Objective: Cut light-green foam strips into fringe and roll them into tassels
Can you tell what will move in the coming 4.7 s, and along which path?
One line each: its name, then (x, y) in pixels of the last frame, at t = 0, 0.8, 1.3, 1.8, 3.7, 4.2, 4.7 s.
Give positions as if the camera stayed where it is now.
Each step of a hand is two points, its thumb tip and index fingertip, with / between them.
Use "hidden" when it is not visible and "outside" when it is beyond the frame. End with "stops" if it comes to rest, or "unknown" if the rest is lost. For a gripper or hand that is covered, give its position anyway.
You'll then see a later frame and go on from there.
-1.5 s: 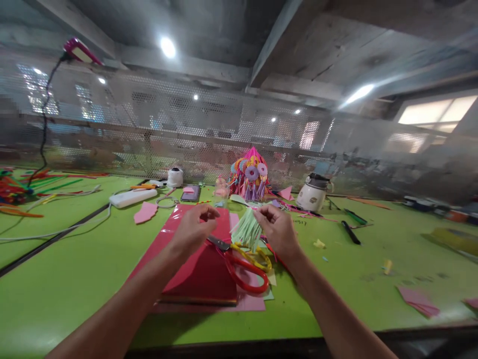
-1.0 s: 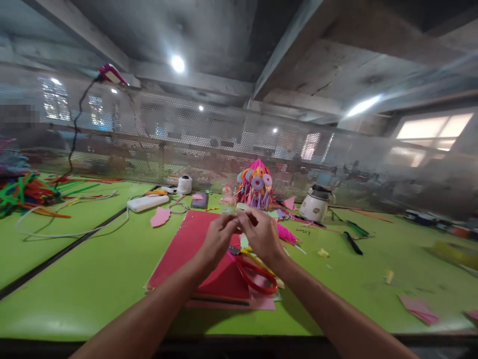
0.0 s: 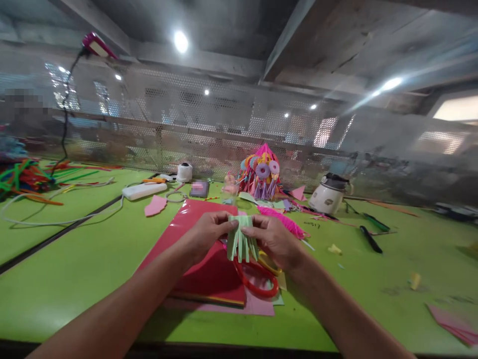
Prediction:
light-green fringed foam strip: (242, 237) (240, 237) (227, 223) (212, 201) stops
scissors with red and yellow handles: (250, 269) (250, 269) (249, 265) (253, 250) (255, 247) stops
left hand: (242, 222)/(240, 228) (244, 230)/(248, 225) (229, 217)/(230, 214) (210, 196)/(209, 195) stops
right hand: (241, 230)/(237, 222) (243, 231)/(238, 222) (249, 252)/(248, 252) (253, 253)/(245, 244) (255, 256)/(251, 255) (255, 256)/(251, 253) (252, 259)/(252, 255)

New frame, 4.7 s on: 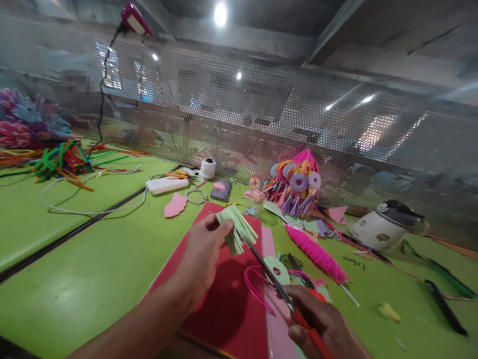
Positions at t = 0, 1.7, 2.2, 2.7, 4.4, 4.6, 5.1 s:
light-green fringed foam strip: (237, 227) (245, 234) (247, 236) (249, 238) (254, 243) stops
left hand: (237, 219)/(237, 220) (242, 221)/(245, 225) (242, 222)/(243, 227) (242, 224)/(242, 229) (250, 227)/(245, 234) (248, 226)/(245, 236) (244, 226)/(245, 236)

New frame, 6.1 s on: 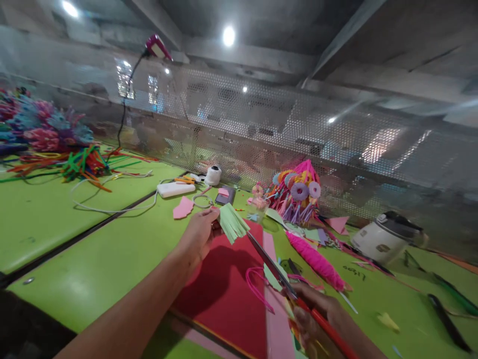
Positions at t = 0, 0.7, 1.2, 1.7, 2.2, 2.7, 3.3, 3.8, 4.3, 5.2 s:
light-green fringed foam strip: (232, 222) (253, 245) (273, 291) (271, 288) (268, 290) (266, 293) (270, 298) (269, 296) (266, 293) (264, 288)
scissors with red and yellow handles: (288, 287) (278, 306) (287, 325) stops
left hand: (223, 211)/(226, 213) (249, 224)/(249, 232) (277, 261)/(270, 271) (276, 261)/(265, 269) (279, 266)/(269, 265) (276, 267)/(263, 269) (277, 269)/(266, 273) (278, 269)/(269, 271) (272, 271)/(270, 270) (258, 242)/(270, 254)
right hand: (289, 300)/(283, 298) (284, 292)/(278, 283) (280, 268)/(277, 275) (283, 262)/(279, 274) (277, 265)/(276, 277) (276, 269)/(273, 279) (275, 268)/(273, 278) (276, 272)/(276, 283) (276, 274)/(273, 278) (280, 272)/(275, 276)

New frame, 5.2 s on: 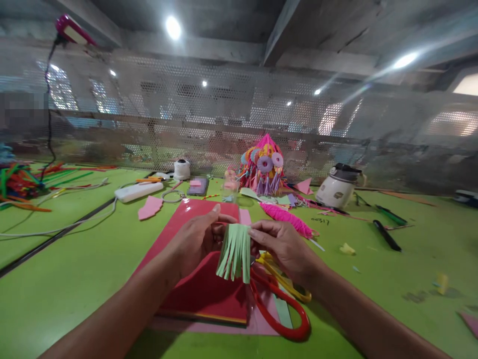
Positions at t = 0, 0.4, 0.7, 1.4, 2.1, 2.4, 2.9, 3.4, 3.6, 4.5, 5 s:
light-green fringed foam strip: (235, 251) (237, 252) (234, 254) (232, 252) (228, 243) (229, 244) (235, 260) (235, 254) (232, 251) (235, 248) (229, 246)
left hand: (223, 211)/(237, 220) (241, 236)/(243, 235) (241, 238)/(245, 236) (242, 234)/(240, 234) (236, 226)/(232, 228) (237, 228)/(237, 231) (244, 239)/(244, 231) (241, 236)/(239, 235) (240, 232)/(236, 224) (242, 232)/(240, 233) (241, 232)/(236, 233)
right hand: (248, 232)/(245, 238) (246, 234)/(244, 239) (246, 234)/(247, 242) (244, 238)/(245, 249) (242, 248)/(242, 248) (247, 233)/(247, 240) (247, 236)/(248, 243) (244, 242)/(246, 252) (243, 248)/(245, 254) (246, 248)/(246, 247) (244, 256)/(244, 252)

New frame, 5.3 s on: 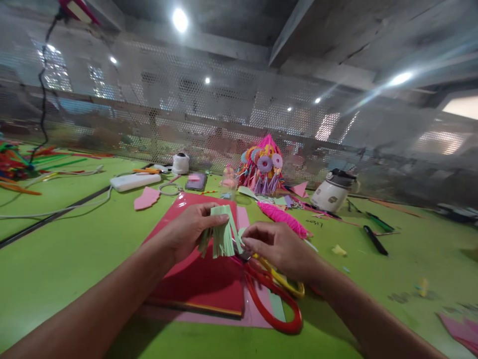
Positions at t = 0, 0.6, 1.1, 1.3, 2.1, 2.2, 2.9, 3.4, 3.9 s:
light-green fringed foam strip: (222, 230) (213, 213) (199, 194) (198, 195) (203, 201) (204, 201) stops
scissors with red and yellow handles: (260, 274) (253, 259) (263, 246) (258, 242) (257, 250) (257, 248) stops
left hand: (233, 217)/(227, 219) (219, 199)/(216, 199) (202, 180)/(201, 179) (202, 181)/(200, 181) (209, 185)/(207, 186) stops
right hand: (244, 243)/(244, 248) (265, 274)/(249, 255) (266, 261)/(254, 255) (265, 269)/(251, 260) (250, 271)/(251, 238) stops

